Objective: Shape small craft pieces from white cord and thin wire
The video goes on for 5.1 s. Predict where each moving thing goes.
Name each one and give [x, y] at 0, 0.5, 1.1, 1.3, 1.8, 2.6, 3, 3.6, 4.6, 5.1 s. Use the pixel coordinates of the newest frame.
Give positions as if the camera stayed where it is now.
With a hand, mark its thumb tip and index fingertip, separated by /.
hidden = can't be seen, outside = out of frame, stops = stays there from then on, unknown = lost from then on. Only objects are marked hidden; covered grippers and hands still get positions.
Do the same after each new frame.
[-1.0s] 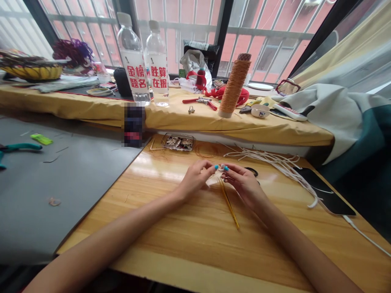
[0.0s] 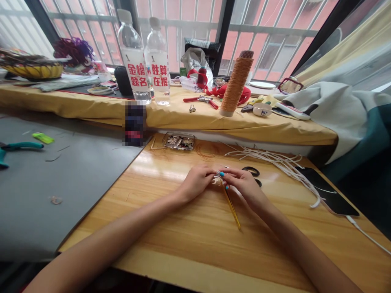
left hand: [215, 174]/[220, 175] [215, 173]/[217, 176] [220, 177]/[225, 178] [215, 172]/[219, 173] [216, 178]/[215, 178] [214, 169]/[217, 169] [216, 180]/[223, 175] [218, 177]/[220, 163] [219, 179]/[222, 160] [212, 172]/[216, 174]
right hand: [221, 175]/[216, 171] [221, 174]/[216, 172] [225, 171]/[222, 168] [221, 174]/[218, 171] [220, 175]/[215, 173] [223, 173]/[219, 170] [218, 180]/[215, 183] [226, 171]/[223, 168] [225, 171]/[222, 168] [222, 174]/[218, 172]

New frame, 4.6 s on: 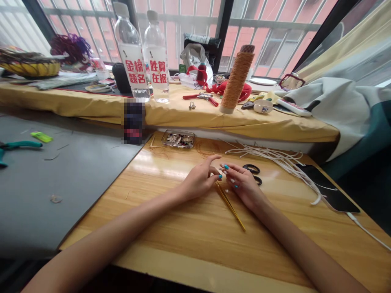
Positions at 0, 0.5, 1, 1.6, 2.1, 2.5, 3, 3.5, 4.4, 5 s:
short white cord piece: [220, 171] [217, 176] [216, 179] [221, 173] [215, 175] stops
left hand: [220, 177]/[222, 158] [212, 170]/[216, 172] [217, 173]/[217, 175] [217, 175]/[218, 178] [212, 170]/[215, 170] [212, 170]/[212, 172] [214, 167]/[213, 167] [212, 167]/[217, 161] [214, 167]/[208, 155] [214, 169]/[215, 166]
right hand: [225, 169]/[223, 165] [222, 171]/[219, 170] [220, 173]/[216, 172] [223, 169]/[221, 167] [219, 172]/[216, 169] [220, 171]/[217, 169] [219, 173]/[217, 172] stops

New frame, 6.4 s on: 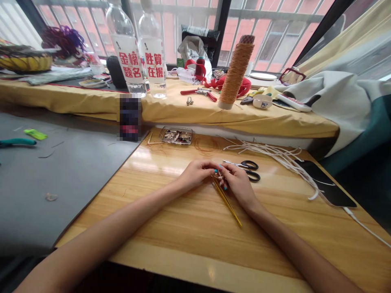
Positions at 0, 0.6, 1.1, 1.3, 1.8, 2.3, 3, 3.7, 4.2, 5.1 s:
short white cord piece: [218, 177] [218, 176] [216, 176] [218, 175] [222, 174] [221, 174] [217, 175] [220, 173] [224, 170] [263, 165]
thin wire piece: hidden hidden hidden hidden hidden hidden hidden [221, 169] [224, 170] [230, 167]
right hand: [218, 167]/[216, 171] [219, 166]/[216, 171] [218, 169]/[214, 170] [222, 166]/[218, 168] [226, 162]/[223, 165] [227, 161]/[223, 165] [221, 167]/[218, 170] [229, 160]/[225, 163] [234, 157]/[232, 160] [264, 148]/[262, 152]

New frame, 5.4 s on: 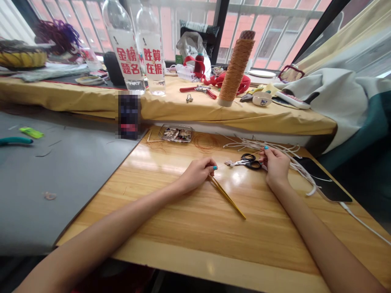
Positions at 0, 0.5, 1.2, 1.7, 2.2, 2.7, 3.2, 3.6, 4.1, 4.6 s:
short white cord piece: [263, 163] [265, 165] [270, 168] [272, 166] [272, 164] [229, 164] [218, 165] [215, 166] [223, 153] [222, 152]
left hand: [214, 168]/[216, 171] [214, 168]/[216, 171] [213, 167]/[214, 171] [210, 159]/[209, 165] [199, 150]/[201, 152] [201, 151]/[202, 154] [219, 169]/[223, 161] [214, 162]/[214, 162] [204, 149]/[200, 157] [204, 149]/[203, 154]
right hand: [265, 147]/[262, 149] [267, 148]/[264, 149] [274, 147]/[271, 150] [276, 145]/[272, 149] [280, 143]/[273, 145] [230, 165]/[229, 163] [220, 162]/[218, 160] [220, 164]/[217, 162] [243, 150]/[238, 151] [243, 152]/[244, 157]

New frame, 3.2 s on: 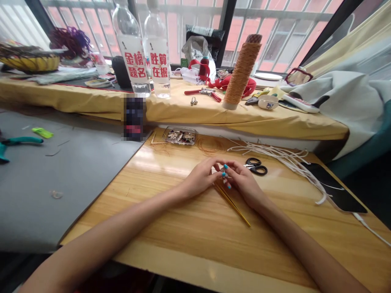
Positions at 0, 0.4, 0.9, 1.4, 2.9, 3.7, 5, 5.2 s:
short white cord piece: [222, 169] [219, 170] [227, 157] [226, 156] [224, 159] [223, 157] [225, 154] [225, 153]
left hand: [223, 173]/[227, 166] [218, 166]/[218, 166] [207, 153]/[204, 161] [207, 153]/[206, 158] [196, 156]/[194, 159] [193, 154]/[187, 156] [193, 153]/[187, 154] [191, 153]/[189, 154]
right hand: [224, 166]/[221, 164] [224, 168]/[221, 166] [247, 155]/[243, 155] [247, 157]/[249, 162] [254, 162]/[258, 163] [255, 161]/[262, 166] [262, 159]/[264, 163] [263, 159]/[264, 162]

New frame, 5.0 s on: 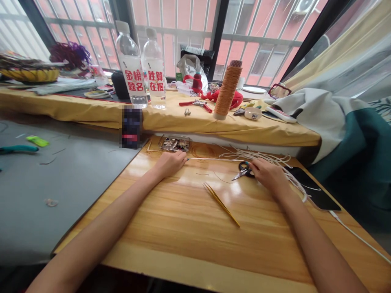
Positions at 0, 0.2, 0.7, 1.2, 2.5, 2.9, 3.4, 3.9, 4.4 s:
short white cord piece: [217, 160] [217, 159] [217, 159] [217, 158] [222, 157] [218, 150] [224, 164] [235, 161] [221, 152]
left hand: [186, 160]/[182, 160] [185, 160]/[183, 160] [186, 159]/[181, 159] [185, 159]/[182, 160] [187, 158]/[182, 158] [186, 159]/[181, 161] [202, 169]/[202, 163] [201, 174]/[205, 172] [194, 165]/[199, 164]
right hand: [249, 164]/[252, 167] [251, 164]/[252, 167] [252, 162]/[257, 165] [251, 163]/[257, 167] [265, 160]/[267, 164] [259, 159]/[262, 162] [245, 165]/[245, 166] [242, 162]/[240, 152] [221, 172]/[219, 160]

